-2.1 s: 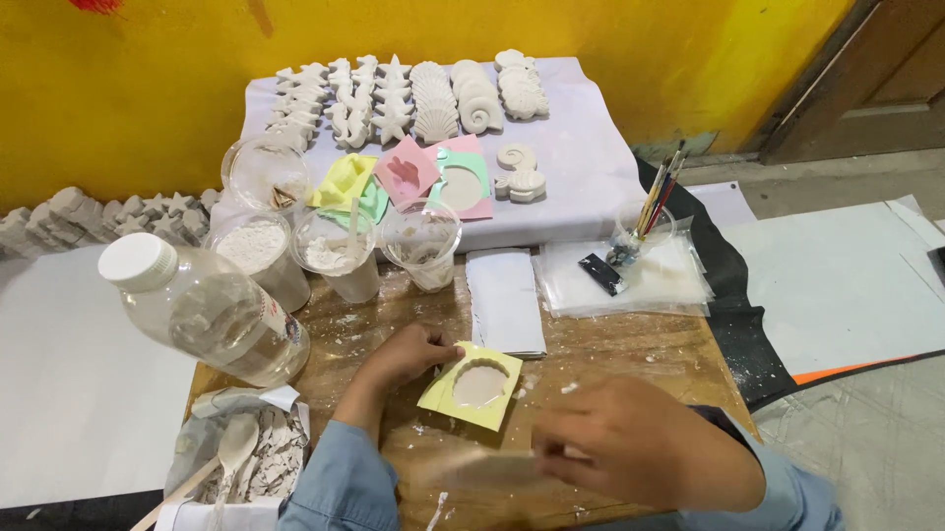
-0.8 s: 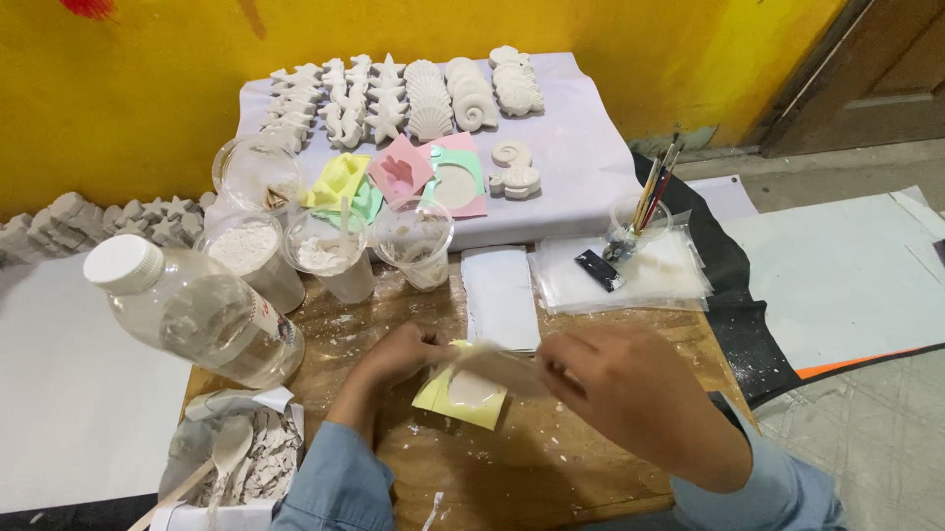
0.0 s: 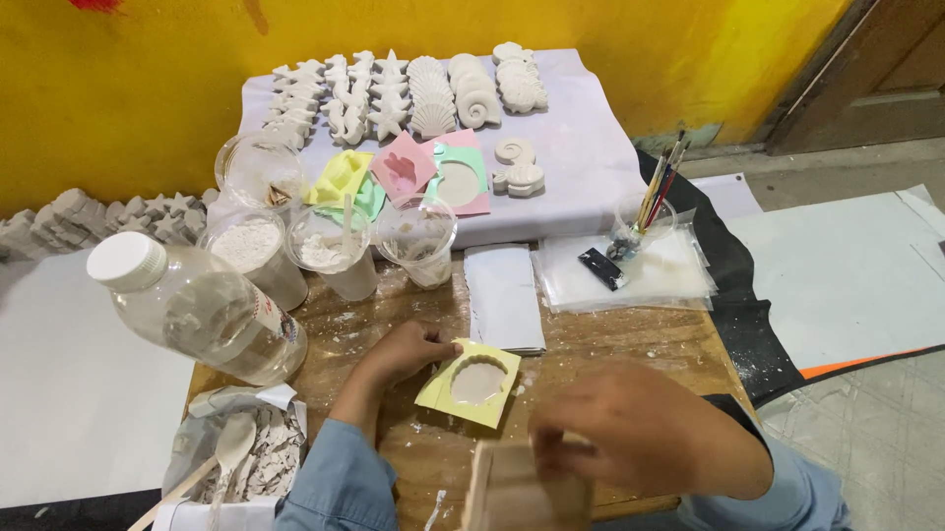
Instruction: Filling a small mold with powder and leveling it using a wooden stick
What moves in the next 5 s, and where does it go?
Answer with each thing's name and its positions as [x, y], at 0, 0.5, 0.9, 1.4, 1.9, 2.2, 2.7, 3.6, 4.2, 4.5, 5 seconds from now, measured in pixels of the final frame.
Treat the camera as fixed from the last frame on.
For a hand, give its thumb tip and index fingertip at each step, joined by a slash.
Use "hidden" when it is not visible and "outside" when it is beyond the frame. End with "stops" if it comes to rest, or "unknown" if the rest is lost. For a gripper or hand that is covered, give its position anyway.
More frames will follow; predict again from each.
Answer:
small flat wooden board: [527, 490] [482, 471] [496, 463] [525, 484] [482, 460] [512, 491] [515, 335] [515, 346] [491, 469] [503, 483] [519, 340]
right hand: [549, 459]/[548, 451] [529, 464]/[543, 447] [535, 408]/[544, 402] [539, 446]/[549, 439] [537, 448]/[550, 441] [541, 453]/[553, 452] [536, 389]/[550, 382] [536, 413]/[554, 404] [541, 454]/[555, 447] [544, 464]/[554, 455] [546, 402]/[553, 392]

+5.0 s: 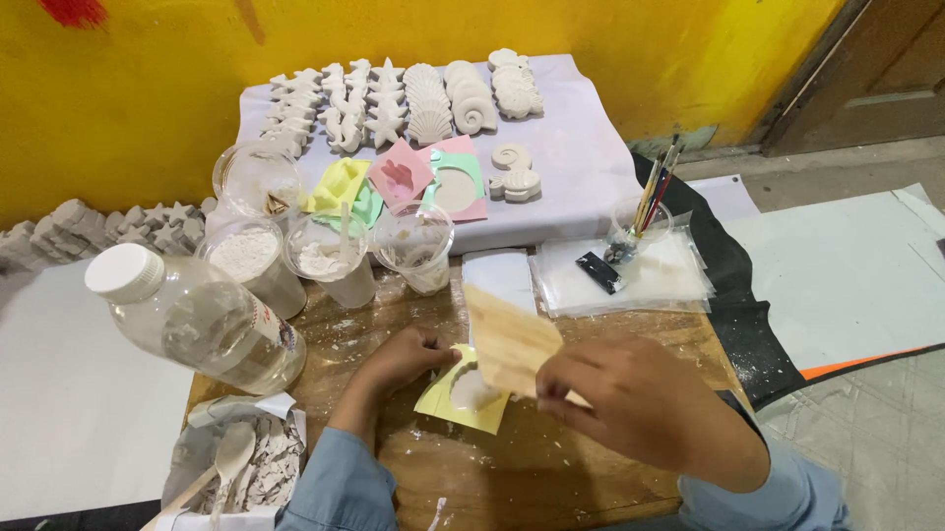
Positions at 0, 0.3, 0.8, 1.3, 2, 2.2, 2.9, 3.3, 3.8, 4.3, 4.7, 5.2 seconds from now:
small flat wooden board: [515, 345] [516, 356] [499, 378] [540, 490] [517, 343] [500, 426] [518, 345] [550, 504] [505, 389] [500, 375] [502, 428] [514, 339]
left hand: [459, 357]/[438, 363] [458, 356]/[438, 363] [458, 354]/[445, 364] [458, 356]/[441, 366] [458, 357]/[433, 360] [459, 357]/[435, 364] [461, 357]/[443, 363] [459, 356]/[440, 363] [456, 359]/[460, 355] [457, 369]/[454, 362] [459, 357]/[437, 365] [459, 356]/[440, 362]
right hand: [543, 406]/[550, 396] [538, 413]/[552, 403] [551, 378]/[558, 372] [553, 450]/[552, 441] [546, 394]/[557, 390] [552, 395]/[558, 389] [544, 426]/[556, 416] [552, 473]/[559, 463] [541, 436]/[551, 430] [553, 380]/[561, 374] [547, 451]/[558, 441] [552, 380]/[564, 375]

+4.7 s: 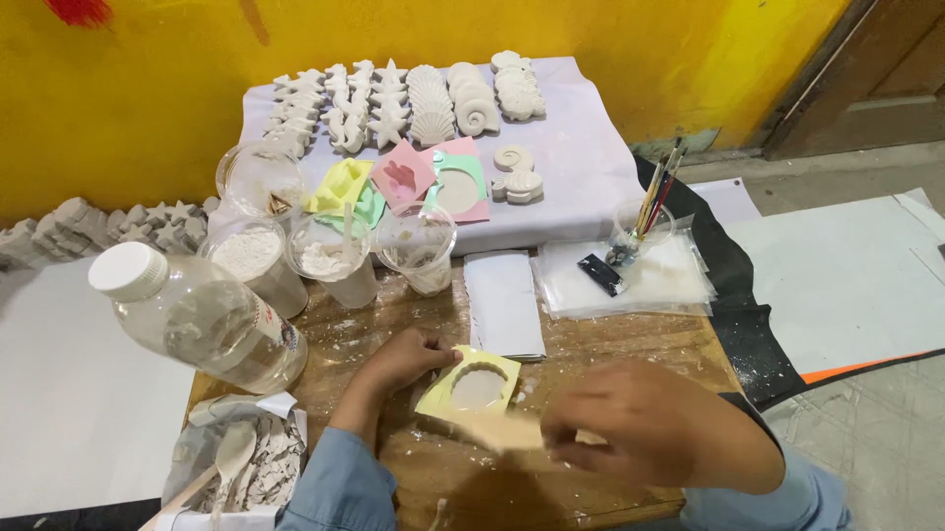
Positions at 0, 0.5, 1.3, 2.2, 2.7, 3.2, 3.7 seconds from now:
small flat wooden board: [505, 429] [518, 340] [521, 472] [510, 391] [544, 477] [523, 497] [524, 351]
right hand: [549, 453]/[560, 443] [555, 382]/[567, 377] [556, 413]/[554, 395] [560, 378]/[561, 371] [562, 435]/[556, 425] [549, 455]/[554, 449] [562, 332]/[556, 327]

